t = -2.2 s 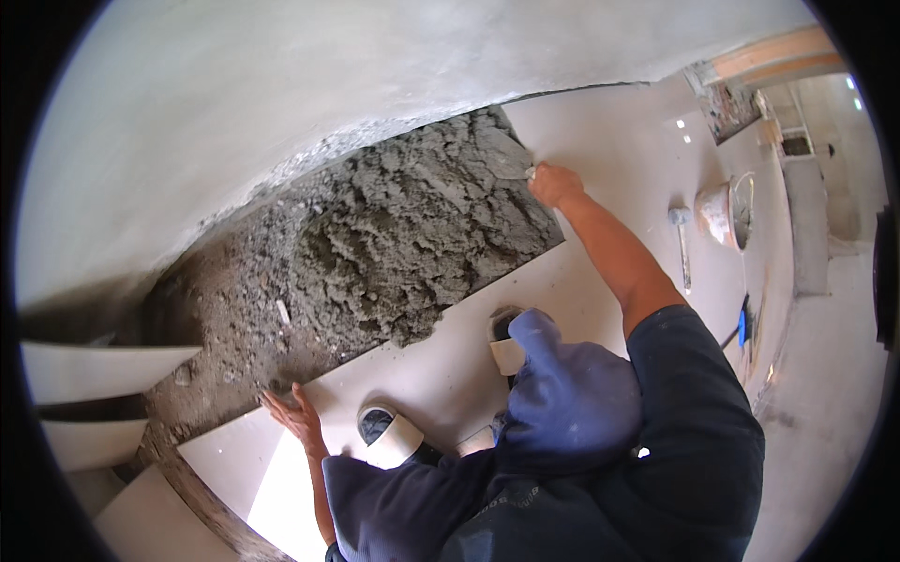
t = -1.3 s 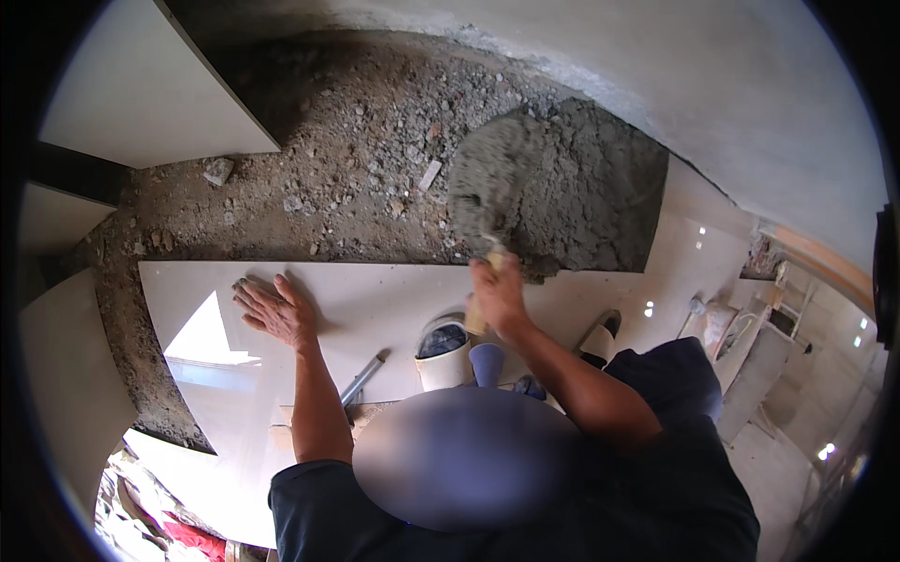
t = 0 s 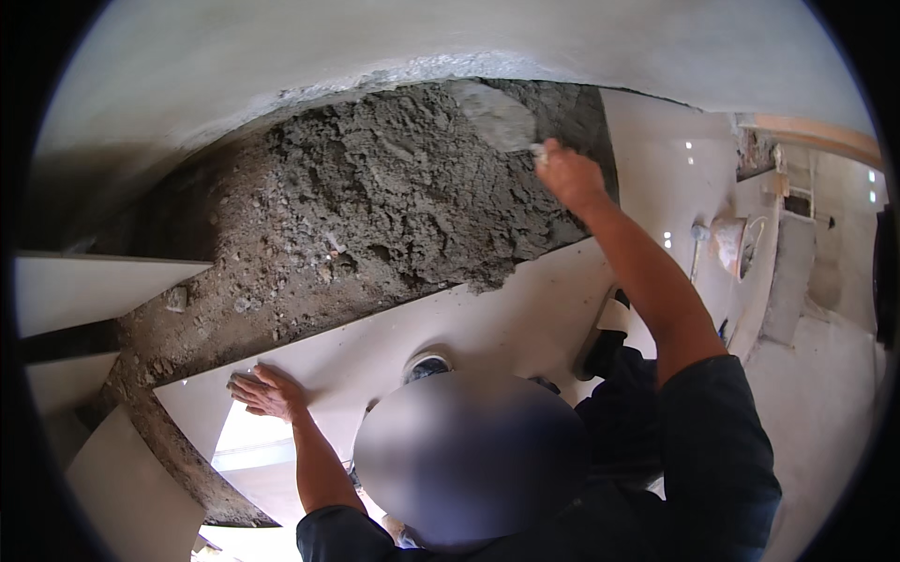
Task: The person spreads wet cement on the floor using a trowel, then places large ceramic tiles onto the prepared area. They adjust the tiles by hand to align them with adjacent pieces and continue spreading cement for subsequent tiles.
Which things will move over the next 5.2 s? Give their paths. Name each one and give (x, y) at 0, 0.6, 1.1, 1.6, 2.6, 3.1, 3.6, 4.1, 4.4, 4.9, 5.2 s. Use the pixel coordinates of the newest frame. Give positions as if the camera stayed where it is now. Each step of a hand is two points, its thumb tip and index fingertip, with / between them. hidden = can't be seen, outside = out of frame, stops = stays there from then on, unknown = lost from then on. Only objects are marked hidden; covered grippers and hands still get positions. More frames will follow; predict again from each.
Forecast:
steel trowel with wooden handle: (512, 131) (592, 166) (606, 159) (568, 166) (600, 215) (431, 277) (407, 280) (353, 258) (377, 247) (564, 217) (575, 207)
right hand: (535, 164)/(548, 158) (607, 193)/(619, 189) (618, 177)/(626, 179) (592, 195)/(603, 190) (603, 260)/(606, 261) (423, 320)/(435, 317) (412, 322)/(425, 313) (368, 318)/(383, 299) (409, 296)/(427, 279) (568, 250)/(577, 254) (585, 235)/(593, 242)

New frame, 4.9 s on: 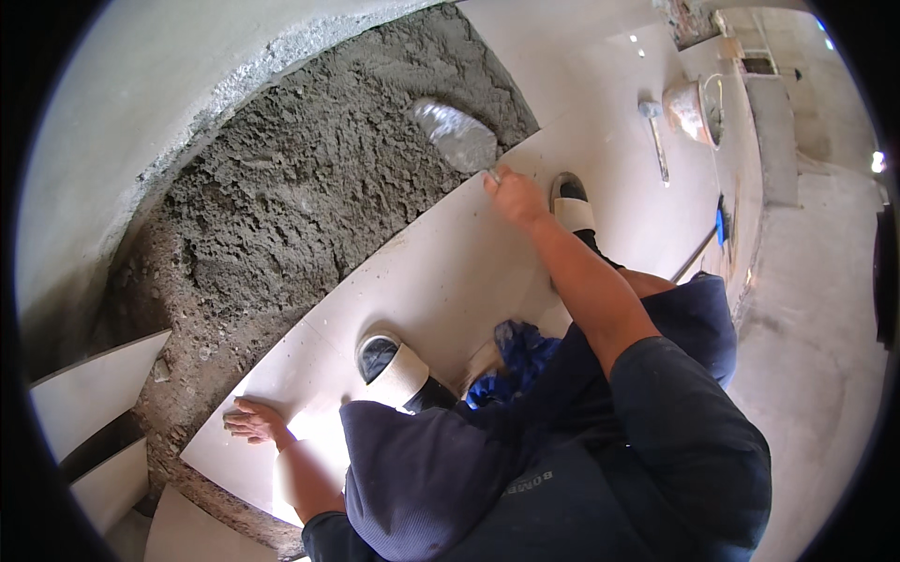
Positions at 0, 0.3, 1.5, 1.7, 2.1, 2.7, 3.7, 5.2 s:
steel trowel with wooden handle: (467, 145) (478, 129) (491, 42) (417, 71) (424, 92) (405, 74) (251, 186) (259, 253)
right hand: (483, 176)/(499, 176) (499, 153)/(515, 158) (500, 53)/(508, 72) (424, 73)/(434, 94) (447, 119)/(466, 130) (414, 129)/(430, 110) (288, 247)/(296, 218) (292, 313)/(291, 286)

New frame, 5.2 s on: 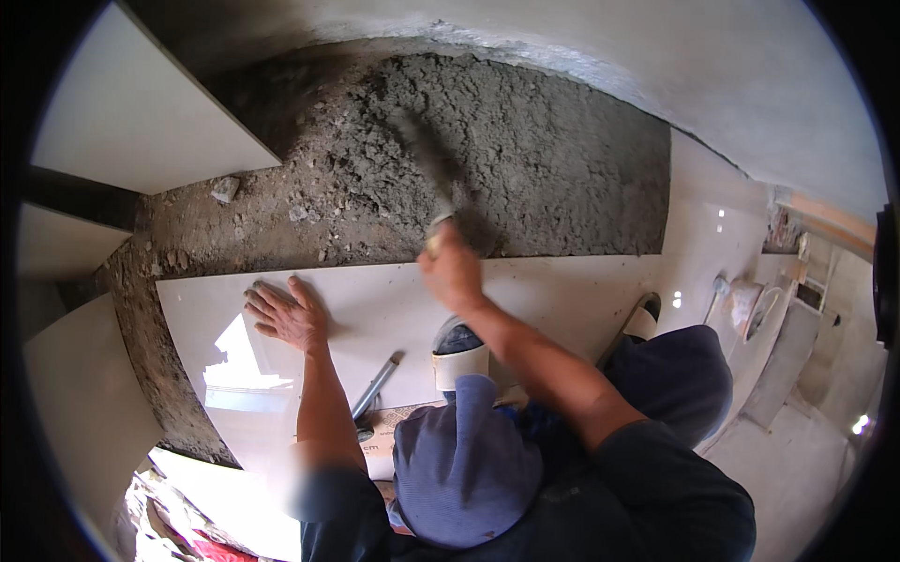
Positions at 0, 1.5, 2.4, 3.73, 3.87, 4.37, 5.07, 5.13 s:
steel trowel with wooden handle: (442, 180) (479, 241) (519, 164) (667, 212) (672, 211) (656, 172) (683, 171) (680, 169)
right hand: (428, 250)/(443, 228) (467, 301)/(480, 280) (537, 221)/(543, 215) (674, 227)/(669, 246) (671, 224)/(660, 240) (667, 202)/(675, 209) (687, 183)/(687, 201) (686, 179)/(687, 197)

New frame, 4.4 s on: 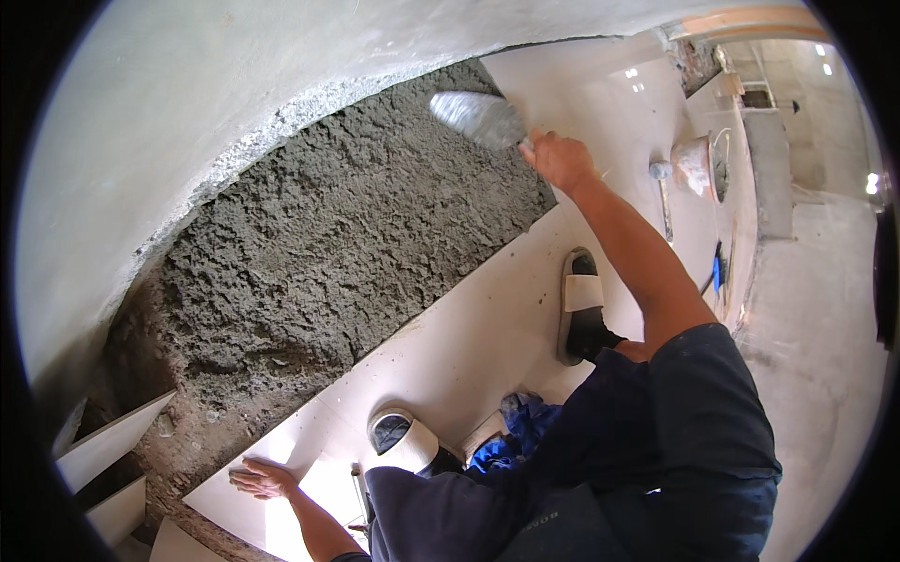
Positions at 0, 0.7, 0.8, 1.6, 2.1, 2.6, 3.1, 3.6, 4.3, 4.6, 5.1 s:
steel trowel with wooden handle: (489, 124) (517, 103) (513, 103) (565, 226) (547, 229) (501, 213) (538, 204) (561, 220) (570, 214) (554, 188) (469, 238)
right hand: (524, 149)/(540, 147) (530, 113)/(545, 133) (526, 109)/(542, 129) (583, 240)/(589, 261) (562, 249)/(571, 257) (493, 238)/(490, 254) (535, 226)/(531, 245) (600, 228)/(610, 222) (597, 224)/(614, 238) (579, 210)/(587, 221) (482, 270)/(488, 283)

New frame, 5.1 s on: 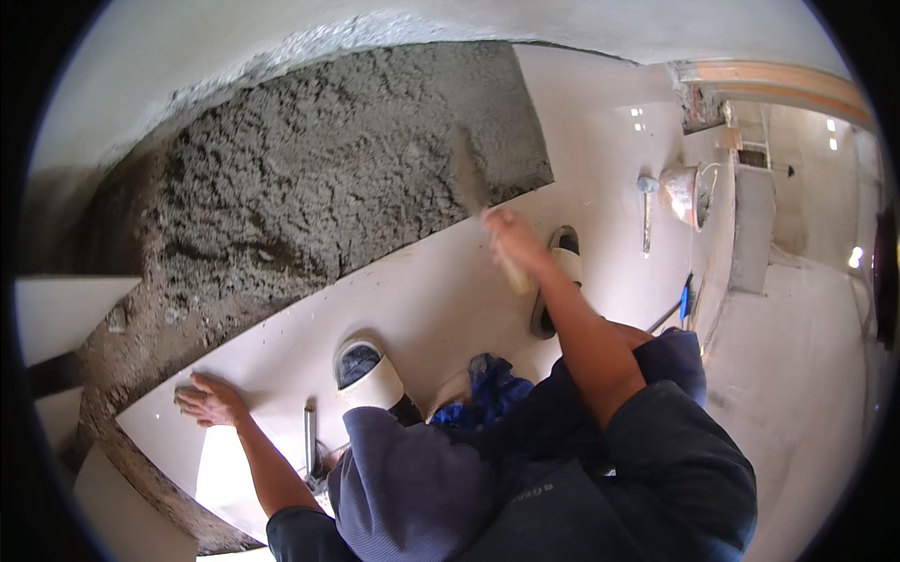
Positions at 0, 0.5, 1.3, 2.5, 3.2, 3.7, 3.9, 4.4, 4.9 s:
steel trowel with wooden handle: (474, 185) (394, 234) (334, 254) (466, 133) (405, 158) (334, 161) (300, 202) (331, 186) (319, 192)
right hand: (481, 215)/(482, 232) (418, 267)/(421, 277) (330, 297)/(336, 309) (453, 172)/(462, 183) (373, 227)/(388, 207) (310, 237)/(328, 212) (308, 256)/(324, 233) (321, 268)/(342, 239) (337, 265)/(357, 229)

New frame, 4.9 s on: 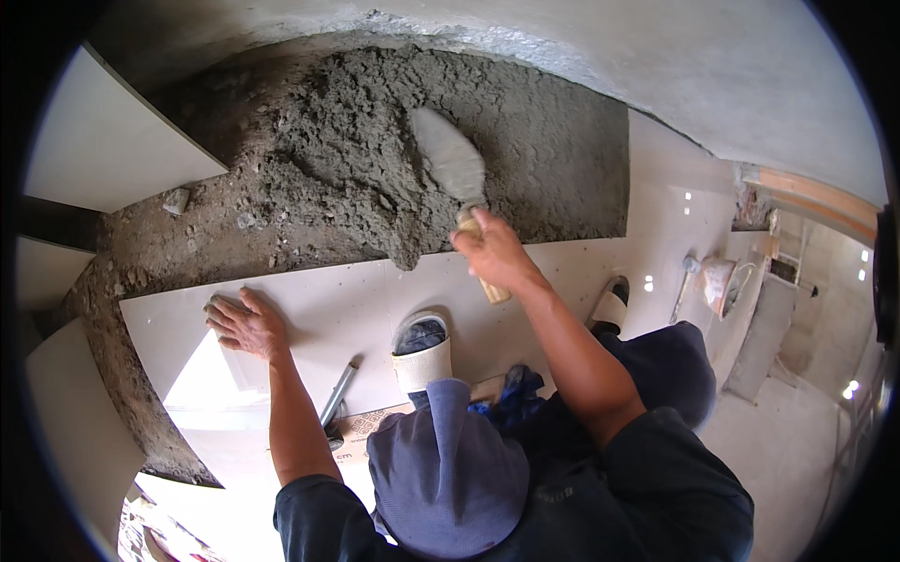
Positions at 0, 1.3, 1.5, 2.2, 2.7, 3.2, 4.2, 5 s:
steel trowel with wooden handle: (456, 169) (557, 192) (524, 188) (422, 191) (404, 114) (336, 150) (493, 134) (584, 139)
small grey stone: hidden (382, 128) (273, 178) hidden hidden hidden hidden hidden
left hand: (244, 288)/(211, 300) (398, 114)/(383, 115) (291, 157)/(277, 156) (224, 271)/(195, 287) unknown
right hand: (454, 238)/(472, 214) (548, 251)/(544, 240) (527, 249)/(524, 241) (478, 213)/(487, 197) (453, 152)/(473, 143) (351, 175)/(359, 196) (496, 171)/(484, 182) (560, 151)/(576, 150)

